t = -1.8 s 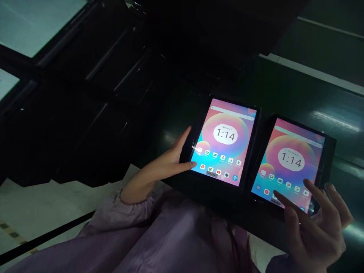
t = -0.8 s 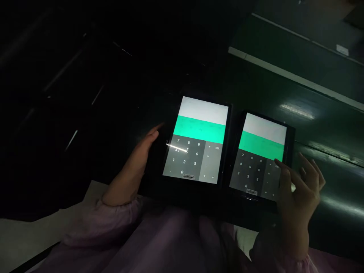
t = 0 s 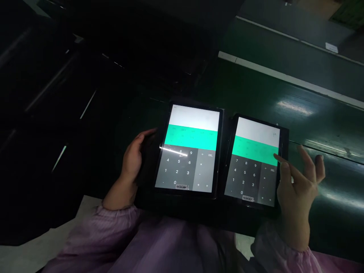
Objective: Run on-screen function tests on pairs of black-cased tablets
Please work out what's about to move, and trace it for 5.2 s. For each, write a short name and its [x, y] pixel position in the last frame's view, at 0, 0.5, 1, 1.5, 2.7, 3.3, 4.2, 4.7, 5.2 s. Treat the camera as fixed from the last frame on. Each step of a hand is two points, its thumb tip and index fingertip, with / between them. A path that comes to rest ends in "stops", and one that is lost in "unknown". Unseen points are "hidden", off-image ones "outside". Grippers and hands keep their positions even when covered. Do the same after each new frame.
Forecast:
left hand: [146, 134]/[155, 131] [147, 135]/[155, 131] [147, 135]/[155, 132] [148, 135]/[155, 132] [168, 143]/[173, 130] [179, 150]/[174, 126] [171, 139]/[173, 126] [181, 126]/[179, 113] [174, 125]/[175, 114]
right hand: [284, 164]/[274, 157] [257, 173]/[250, 168] [281, 164]/[274, 159] [277, 162]/[271, 156] [219, 154]/[214, 146] [220, 155]/[214, 147] [247, 152]/[244, 143] [288, 166]/[292, 153] unknown

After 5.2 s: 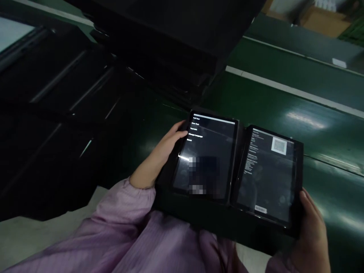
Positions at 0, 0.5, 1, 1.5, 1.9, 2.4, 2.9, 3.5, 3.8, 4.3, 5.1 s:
left hand: [187, 130]/[187, 120] [183, 138]/[182, 127] [180, 142]/[180, 129] [180, 144]/[183, 131] [181, 147]/[183, 132] [193, 143]/[183, 122] [193, 124]/[191, 113] [194, 119]/[192, 110] [193, 118]/[193, 110] [191, 117]/[192, 111] [186, 131]/[189, 117]

